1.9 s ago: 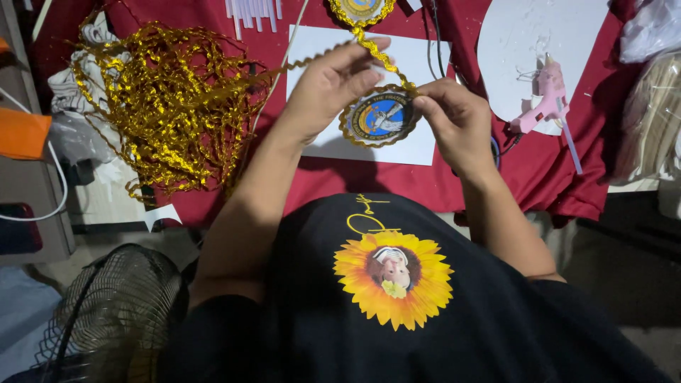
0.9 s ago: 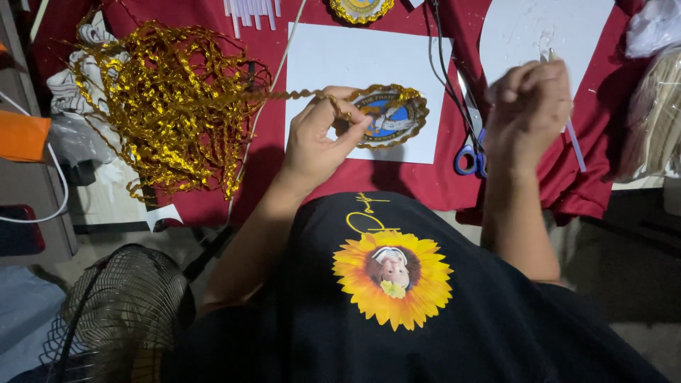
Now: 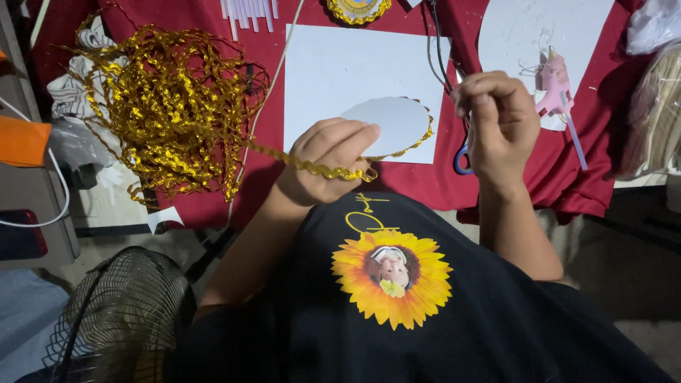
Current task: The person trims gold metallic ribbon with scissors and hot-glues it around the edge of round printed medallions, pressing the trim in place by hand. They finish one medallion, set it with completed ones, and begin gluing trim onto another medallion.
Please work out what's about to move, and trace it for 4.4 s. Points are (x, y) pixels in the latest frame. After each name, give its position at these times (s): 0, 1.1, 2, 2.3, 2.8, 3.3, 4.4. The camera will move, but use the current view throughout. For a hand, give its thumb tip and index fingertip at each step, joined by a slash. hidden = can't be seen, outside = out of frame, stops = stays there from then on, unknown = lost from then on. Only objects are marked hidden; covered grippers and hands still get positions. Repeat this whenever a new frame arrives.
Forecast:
round printed medallion with gold trim: (385, 128) (381, 129) (377, 128) (379, 127) (377, 128) (376, 112) (355, 95)
gold metallic ribbon: (309, 166) (308, 94) (321, 104) (322, 104) (320, 85) (325, 68) (306, 78)
left hand: (369, 158)/(361, 153) (367, 118)/(361, 93) (364, 121)/(373, 97) (364, 120)/(372, 97) (370, 113)/(372, 83) (357, 106)/(351, 87) (367, 124)/(370, 121)
right hand: (480, 92)/(474, 89) (452, 93)/(445, 106) (412, 132)/(412, 124) (421, 127)/(428, 105) (420, 112)/(417, 106) (411, 101)/(409, 103) (424, 90)/(421, 105)

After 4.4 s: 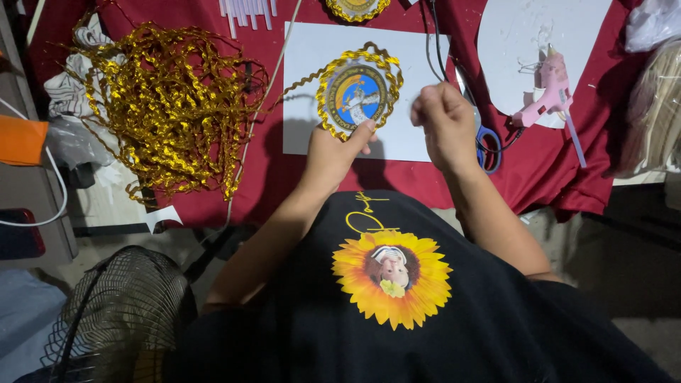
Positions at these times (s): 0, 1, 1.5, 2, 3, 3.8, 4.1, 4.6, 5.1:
round printed medallion with gold trim: (358, 96) (354, 98) (360, 95) (359, 98) (364, 87) (367, 89) (368, 89) (372, 77) (346, 101)
blue-handled scissors: (479, 128) (479, 128) (485, 128) (473, 130) (460, 135) (450, 121) (452, 123) (454, 116) (407, 126)
gold metallic ribbon: (309, 79) (315, 83) (320, 72) (319, 73) (315, 59) (316, 63) (319, 63) (312, 94) (310, 87)
left hand: (370, 124)/(372, 121) (363, 108)/(365, 96) (357, 102)/(358, 96) (354, 103)/(354, 97) (372, 107)/(371, 101) (380, 113)/(376, 107) (382, 114)/(379, 109) (381, 119)/(386, 102) (348, 127)/(335, 99)
right hand: (427, 91)/(424, 105) (380, 114)/(375, 103) (479, 155)/(485, 149) (496, 130)/(511, 123) (470, 179)/(490, 137) (468, 168)/(480, 124) (471, 167)/(483, 126) (455, 158)/(479, 121) (419, 157)/(428, 130)

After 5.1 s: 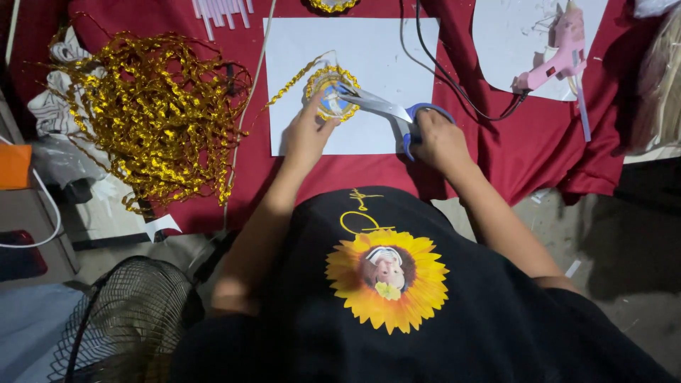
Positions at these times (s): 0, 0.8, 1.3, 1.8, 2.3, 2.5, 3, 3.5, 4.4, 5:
round printed medallion with gold trim: (332, 94) (338, 107) (339, 110) (339, 110) (339, 110) (339, 110) (335, 99) (335, 99) (341, 97) (356, 82)
blue-handled scissors: (398, 113) (400, 113) (399, 110) (397, 109) (395, 107) (394, 109) (454, 121) (453, 123) (456, 127) (456, 127)
gold metallic ribbon: (293, 82) (291, 80) (289, 91) (290, 93) (290, 95) (289, 96) (332, 74) (281, 87) (160, 126) (160, 126)
left hand: (336, 120)/(321, 93) (349, 89)/(353, 92) (351, 86)/(352, 91) (354, 90)/(353, 93) (355, 91)/(353, 92) (352, 85)/(354, 88) (332, 66)/(335, 64) (285, 73)/(286, 68) (328, 96)/(308, 74) (373, 116)/(370, 112)
right hand: (413, 144)/(420, 116) (413, 143)/(420, 116) (412, 141)/(419, 117) (413, 139)/(419, 113) (410, 133)/(415, 112) (409, 138)/(417, 113) (450, 157)/(473, 128) (452, 159)/(472, 134) (368, 102)/(372, 102) (392, 94)/(387, 98)

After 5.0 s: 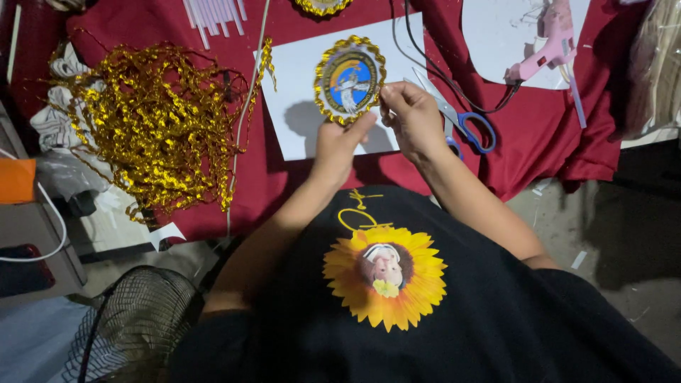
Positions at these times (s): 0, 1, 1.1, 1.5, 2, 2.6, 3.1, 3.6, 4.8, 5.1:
round printed medallion with gold trim: (350, 81) (386, 67) (385, 72) (396, 77) (392, 84) (363, 65) (365, 94) (356, 109) (368, 99) (364, 103)
blue-handled scissors: (454, 117) (454, 117) (454, 117) (454, 117) (454, 117) (454, 122) (433, 126) (423, 133) (444, 108) (452, 96)
left hand: (369, 114)/(367, 110) (410, 114)/(412, 111) (411, 115)/(411, 109) (397, 124)/(397, 108) (398, 127)/(398, 119) (362, 103)/(370, 103) (363, 132)/(392, 129) (359, 148)/(382, 150) (366, 139)/(385, 143) (362, 141)/(383, 142)
right hand: (387, 91)/(382, 95) (437, 109)/(430, 107) (436, 112)/(432, 103) (455, 104)/(450, 109) (489, 106)/(480, 121) (459, 153)/(477, 131) (410, 193)/(410, 142) (413, 212)/(388, 140) (405, 147)/(429, 90) (409, 152)/(454, 75)

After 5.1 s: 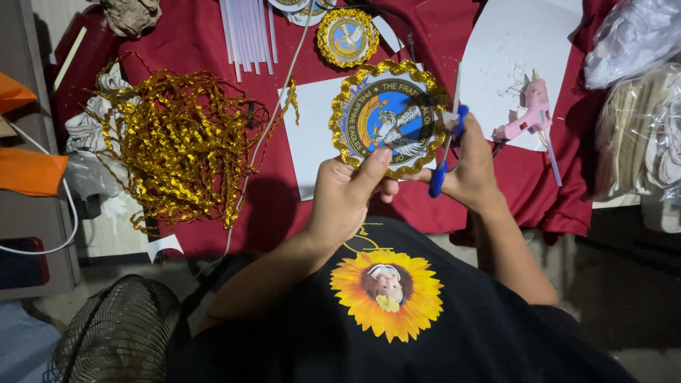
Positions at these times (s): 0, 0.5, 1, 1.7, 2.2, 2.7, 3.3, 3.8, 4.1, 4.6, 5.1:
round printed medallion with gold trim: (389, 120) (390, 123) (386, 121) (375, 170) (367, 182) (368, 182) (366, 175) (368, 172) (364, 162) (360, 109) (363, 107)
blue-handled scissors: (451, 133) (451, 138) (456, 125) (453, 190) (448, 210) (440, 211) (441, 204) (439, 197) (448, 145) (441, 151) (428, 145)
left hand: (382, 153)/(398, 157) (380, 155)/(392, 158) (376, 151)/(391, 155) (345, 152)/(352, 130) (335, 152)/(350, 145) (337, 151)/(358, 148) (337, 142)/(360, 142) (342, 145)/(361, 138) (340, 141)/(351, 125) (361, 138)/(366, 137) (361, 133)/(366, 133)
right hand: (411, 179)/(453, 117) (416, 195)/(441, 118) (420, 177)/(452, 121) (487, 253)/(420, 207) (492, 278)/(442, 222) (488, 276)/(447, 224) (473, 265)/(451, 223) (469, 254)/(449, 219) (439, 187)/(451, 174) (453, 181)/(461, 158) (428, 120)/(424, 135)

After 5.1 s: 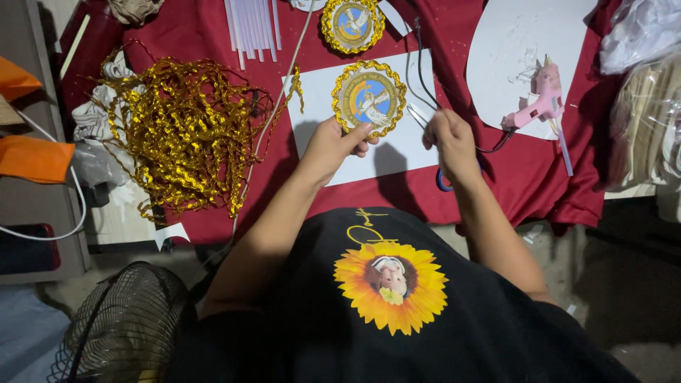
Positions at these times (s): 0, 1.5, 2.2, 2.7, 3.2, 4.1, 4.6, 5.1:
round printed medallion with gold trim: (369, 100) (389, 117) (356, 95) (358, 95) (368, 106) (374, 114) (387, 120) (383, 120)
left hand: (367, 127)/(372, 127) (381, 151)/(386, 151) (359, 126)/(367, 123) (363, 126)/(370, 124) (372, 134)/(375, 135) (381, 139)/(376, 124) (388, 146)/(381, 140) (384, 144)/(377, 143)
right hand: (436, 114)/(431, 129) (478, 98)/(469, 109) (456, 117)/(445, 129) (415, 107)/(405, 103) (397, 101)/(395, 98) (405, 104)/(409, 94) (404, 98)/(410, 90) (408, 97)/(414, 92)

